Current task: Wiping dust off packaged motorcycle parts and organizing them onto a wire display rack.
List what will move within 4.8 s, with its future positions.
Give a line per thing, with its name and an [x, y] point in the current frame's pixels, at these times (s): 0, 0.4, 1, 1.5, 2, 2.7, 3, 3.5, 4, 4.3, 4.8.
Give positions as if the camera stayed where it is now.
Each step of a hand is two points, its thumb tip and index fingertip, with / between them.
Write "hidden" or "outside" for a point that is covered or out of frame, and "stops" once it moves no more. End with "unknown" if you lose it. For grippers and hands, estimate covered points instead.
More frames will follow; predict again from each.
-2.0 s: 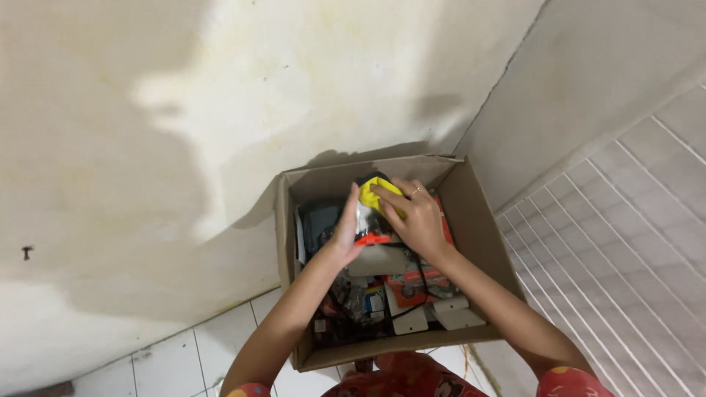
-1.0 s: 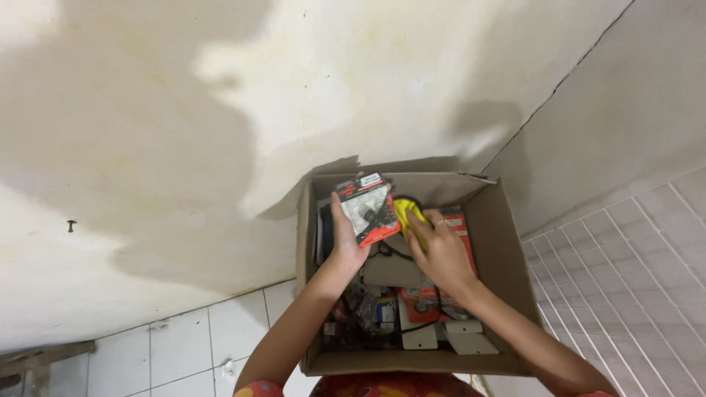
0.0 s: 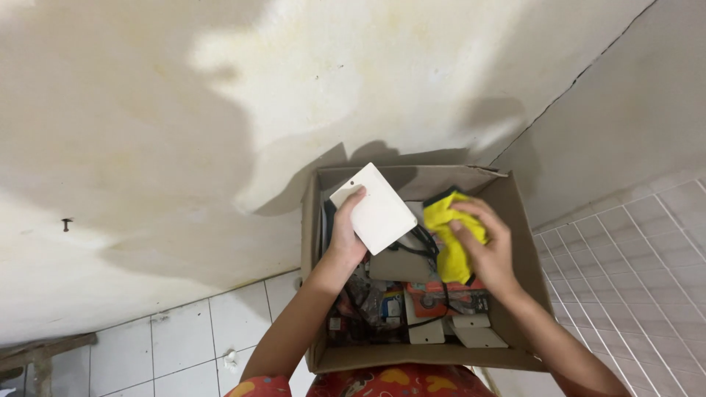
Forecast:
yellow cloth with black edge: [451, 234] [379, 216] [389, 185] [370, 217] [389, 199] [374, 213] [378, 214] [384, 211] [397, 206] [396, 209] [412, 196]
small blister pack of valve springs: [374, 208] [397, 210] [382, 224] [391, 206] [379, 217] [392, 209] [391, 212] [383, 227] [378, 223] [380, 225] [392, 228]
left hand: [364, 191]/[363, 190] [344, 194]/[388, 182] [337, 195]/[380, 189] [353, 186]/[382, 189] [347, 189]/[378, 183] [348, 195]/[377, 198] [355, 198]/[374, 203] [357, 196]/[377, 201] [350, 193]/[371, 196] [358, 193]/[376, 193] [366, 196]/[377, 196]
right hand: [446, 223]/[446, 206] [380, 232]/[374, 220] [394, 204]/[391, 195] [377, 237]/[359, 216] [393, 226]/[382, 201] [380, 234]/[363, 212] [383, 234]/[367, 217] [388, 229]/[372, 215] [396, 228]/[386, 210] [399, 230]/[386, 214] [414, 216]/[400, 198]

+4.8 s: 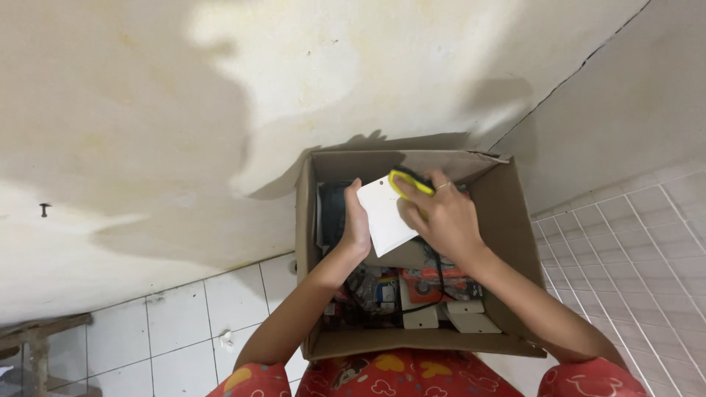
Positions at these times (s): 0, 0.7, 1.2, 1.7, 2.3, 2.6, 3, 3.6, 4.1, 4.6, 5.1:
yellow cloth with black edge: [408, 182] [405, 188] [410, 201] [388, 213] [383, 206] [398, 205] [406, 196] [386, 225] [415, 204] [408, 209] [419, 203]
small blister pack of valve springs: [387, 214] [379, 205] [372, 202] [373, 198] [382, 203] [374, 202] [370, 203] stops
left hand: [361, 182]/[372, 181] [346, 161]/[372, 168] [332, 154]/[372, 154] [343, 165]/[375, 157] [345, 176]/[396, 166] [334, 167]/[371, 158] [327, 175]/[367, 159] [317, 173]/[352, 155] [315, 171]/[348, 157] [313, 177]/[345, 161] [325, 179]/[357, 162]
right hand: [410, 203]/[396, 183] [407, 211]/[394, 191] [414, 224]/[399, 200] [391, 239]/[377, 217] [388, 230]/[373, 211] [400, 233]/[389, 210] [405, 222]/[395, 198] [392, 244]/[382, 231] [417, 223]/[406, 203] [409, 227]/[398, 209] [419, 215]/[410, 197]

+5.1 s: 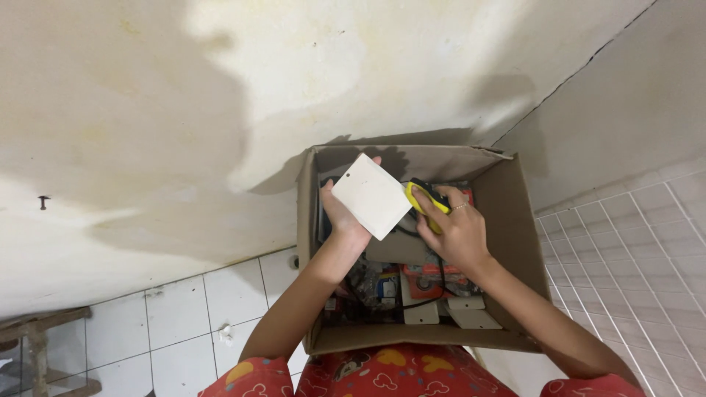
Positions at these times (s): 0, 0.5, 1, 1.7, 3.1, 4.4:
yellow cloth with black edge: [424, 200] [442, 231] [436, 240] [384, 238] [375, 214] [397, 191]
small blister pack of valve springs: [372, 196] [418, 158] [370, 190] [364, 189] [367, 188] [396, 221]
left hand: [330, 175]/[362, 157] [386, 171]/[374, 154] [332, 173]/[368, 147] [304, 173]/[363, 148] [320, 162]/[384, 147] [372, 165]/[416, 190]
right hand: [423, 212]/[415, 193] [434, 196]/[427, 194] [424, 215]/[427, 199] [389, 250]/[374, 241] [379, 226]/[372, 219] [400, 207]/[399, 198]

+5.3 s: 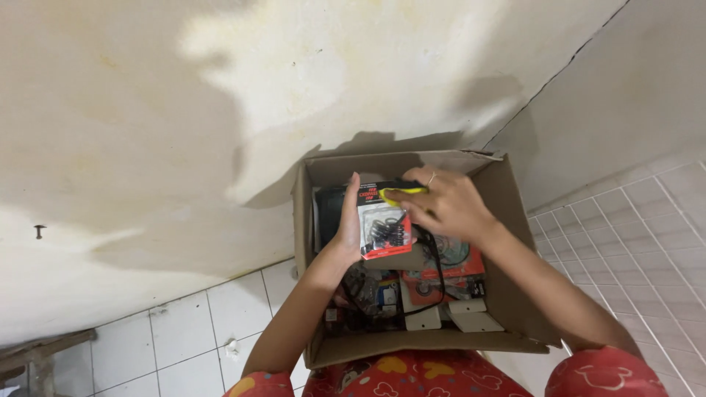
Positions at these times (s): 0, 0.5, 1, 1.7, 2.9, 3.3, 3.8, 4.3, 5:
yellow cloth with black edge: [400, 193] [393, 204] [399, 197] [412, 211] [513, 320] outside outside outside outside
small blister pack of valve springs: [384, 222] [382, 224] [385, 222] [376, 217] [447, 231] [648, 375] outside outside outside
left hand: [352, 171]/[401, 192] [356, 177]/[396, 194] [359, 177]/[401, 195] [355, 167]/[385, 172] [418, 200]/[445, 222] [624, 291]/[634, 321] outside outside outside
right hand: [405, 203]/[399, 196] [399, 218]/[396, 213] [401, 206]/[401, 203] [411, 236]/[403, 210] [502, 315]/[503, 322] outside outside outside outside

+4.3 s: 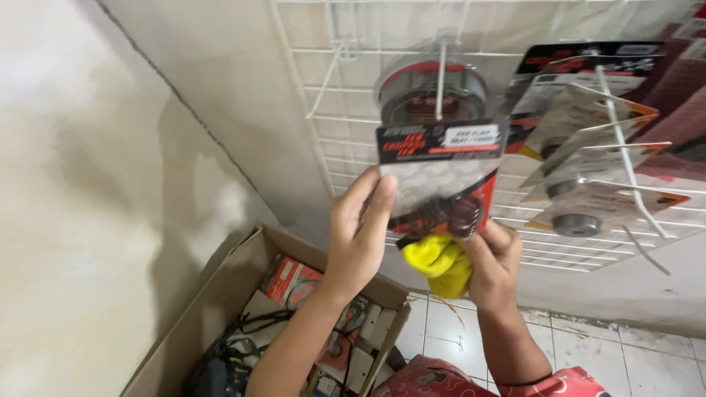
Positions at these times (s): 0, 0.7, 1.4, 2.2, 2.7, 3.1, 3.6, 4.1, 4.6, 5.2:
yellow cloth with black edge: [438, 262] [441, 216] [449, 201] [305, 341] [322, 371] [390, 312] [388, 335] [359, 311] [332, 345] [346, 348]
small blister pack of valve springs: [438, 180] [444, 131] [457, 112] hidden hidden hidden hidden hidden hidden hidden
large blister pack of round oil seals: [343, 339] [343, 339] [343, 339] [343, 339] [343, 339] [343, 339] outside outside outside outside
black rubber gasket loop: [270, 320] [270, 320] [270, 320] [270, 320] outside outside outside outside outside outside
left hand: [392, 187]/[412, 174] [411, 129]/[428, 124] [412, 131]/[418, 125] [240, 360]/[250, 343] outside outside outside outside outside/[216, 391] outside
right hand: [455, 232]/[442, 240] [457, 180]/[449, 174] [462, 165]/[457, 156] [300, 341]/[287, 306] [288, 388]/[296, 383] [370, 353]/[368, 347] [357, 358]/[357, 352] [324, 355]/[319, 342] [316, 350]/[314, 345] [310, 367]/[316, 366]

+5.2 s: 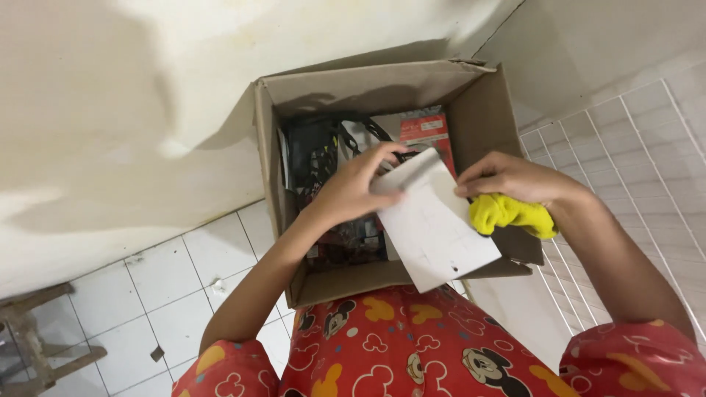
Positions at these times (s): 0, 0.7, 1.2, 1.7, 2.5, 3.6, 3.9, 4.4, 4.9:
yellow cloth with black edge: [510, 215] [478, 225] [451, 195] [367, 175] [330, 172] [363, 171] [357, 171] [357, 155] [345, 130]
large blister pack of round oil seals: [435, 222] [432, 281] [349, 199] [352, 201] [364, 217] [328, 169] [337, 178] [331, 178] [344, 175]
left hand: [398, 187]/[400, 148] [368, 329]/[418, 237] [338, 233]/[336, 228] [300, 201]/[334, 189] [306, 205]/[344, 193] [266, 172]/[309, 148] [280, 170]/[319, 155] [274, 171]/[311, 156] [304, 186]/[326, 166]
right hand: [467, 194]/[458, 198] [438, 215]/[430, 219] [442, 163]/[441, 132] [351, 200]/[331, 187] [330, 180]/[314, 166] [352, 199]/[337, 186] [361, 194]/[346, 180] [344, 172]/[322, 160] [357, 164]/[330, 136]

